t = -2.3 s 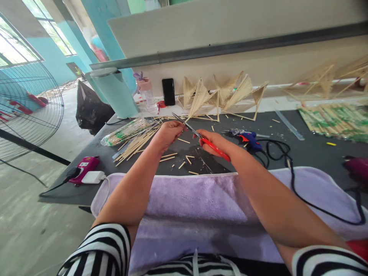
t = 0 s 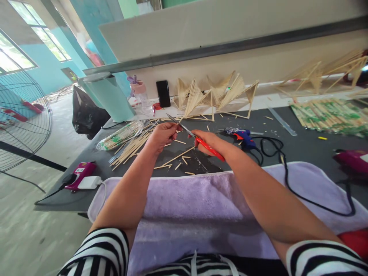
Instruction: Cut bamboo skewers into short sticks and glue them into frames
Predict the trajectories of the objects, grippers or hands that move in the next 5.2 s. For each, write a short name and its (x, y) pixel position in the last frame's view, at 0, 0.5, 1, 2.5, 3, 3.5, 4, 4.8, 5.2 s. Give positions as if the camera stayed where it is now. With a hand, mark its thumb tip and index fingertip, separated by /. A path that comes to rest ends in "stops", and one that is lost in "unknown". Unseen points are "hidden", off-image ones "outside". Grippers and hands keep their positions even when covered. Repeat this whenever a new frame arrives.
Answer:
left hand: (180, 126)/(181, 130) (179, 126)/(181, 131) (177, 126)/(180, 130) (174, 127)/(177, 134) (175, 126)/(178, 133) (174, 126)/(174, 134) stops

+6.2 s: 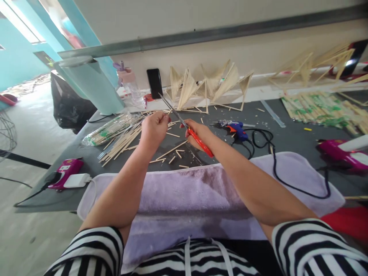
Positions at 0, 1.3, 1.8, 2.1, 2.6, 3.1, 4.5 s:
red and yellow handled scissors: hidden (193, 127) (190, 134) (189, 138) (198, 127) (197, 129) (193, 135)
bamboo skewer: (168, 114) (165, 124) (168, 120) (171, 122) (160, 131) hidden hidden
short bamboo stick: (171, 150) (171, 150) (171, 150) (171, 150) (171, 150) (171, 150) (169, 123)
left hand: (166, 117)/(169, 123) (165, 122)/(167, 126) (172, 120)/(168, 124) (174, 121)/(173, 126) (157, 128)/(155, 133) (157, 138)/(158, 140) (168, 130)/(171, 129)

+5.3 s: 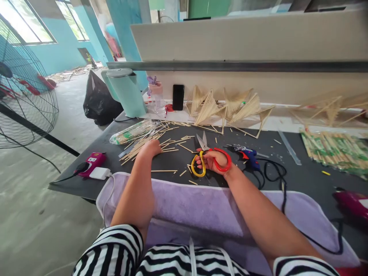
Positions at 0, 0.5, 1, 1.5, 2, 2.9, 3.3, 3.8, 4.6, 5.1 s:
red and yellow handled scissors: (206, 156) (206, 156) (207, 155) (209, 154) (205, 159) (198, 164) stops
short bamboo stick: (162, 143) (164, 143) (165, 142) (166, 142) (169, 139) (190, 134) (204, 150) (208, 151) (208, 153) (211, 148)
bamboo skewer: hidden hidden hidden (169, 151) (168, 151) (194, 140) (211, 155) (218, 149) (214, 151) (215, 150)
left hand: (161, 151)/(159, 150) (161, 148)/(161, 149) (162, 147)/(162, 150) (164, 148)/(164, 148) (169, 148)/(168, 149) (184, 144)/(190, 141) (199, 159)/(201, 154) (201, 159)/(206, 152) (199, 161)/(200, 162) (202, 161)/(197, 163)
right hand: (205, 157)/(197, 150) (206, 147)/(198, 152) (211, 142)/(204, 148) (212, 148)/(206, 144) (214, 163)/(203, 152) (202, 155)/(197, 147) (198, 160)/(196, 147) (214, 144)/(205, 146) (218, 143)/(208, 145) (207, 149)/(204, 152)

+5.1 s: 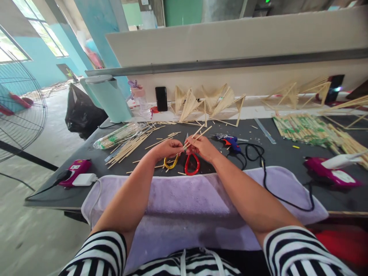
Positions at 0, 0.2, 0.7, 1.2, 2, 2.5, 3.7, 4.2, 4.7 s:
short bamboo stick: (192, 137) (194, 137) (194, 137) (196, 135) (194, 140) (194, 140) (195, 142) (162, 139) (165, 141)
left hand: (186, 150)/(182, 154) (183, 147)/(184, 151) (185, 152)/(182, 154) (183, 152)/(182, 155) (184, 158)/(179, 160) (184, 153)/(182, 160) (185, 158)/(181, 160) (148, 144)/(148, 144) (146, 152)/(147, 151)
right hand: (188, 138)/(187, 142) (191, 136)/(190, 140) (188, 139)/(187, 142) (190, 138)/(189, 140) (187, 141)/(188, 145) (187, 142)/(189, 145) (185, 146)/(187, 148) (191, 137)/(190, 135) (190, 139)/(190, 136)

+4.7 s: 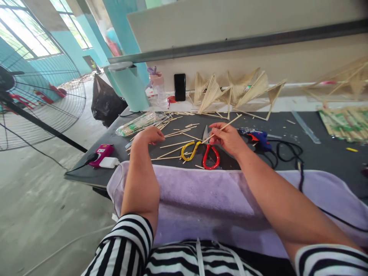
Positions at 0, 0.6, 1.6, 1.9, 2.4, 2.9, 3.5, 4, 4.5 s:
long bamboo skewer: (174, 151) (174, 151) (221, 123) stops
left hand: (163, 141)/(164, 140) (169, 139)/(169, 140) (209, 144)/(203, 147) (208, 146)/(203, 148) (207, 143)/(208, 145) (207, 145)/(207, 145) (208, 144)/(208, 143) (207, 144)/(207, 144) (207, 146)/(207, 147)

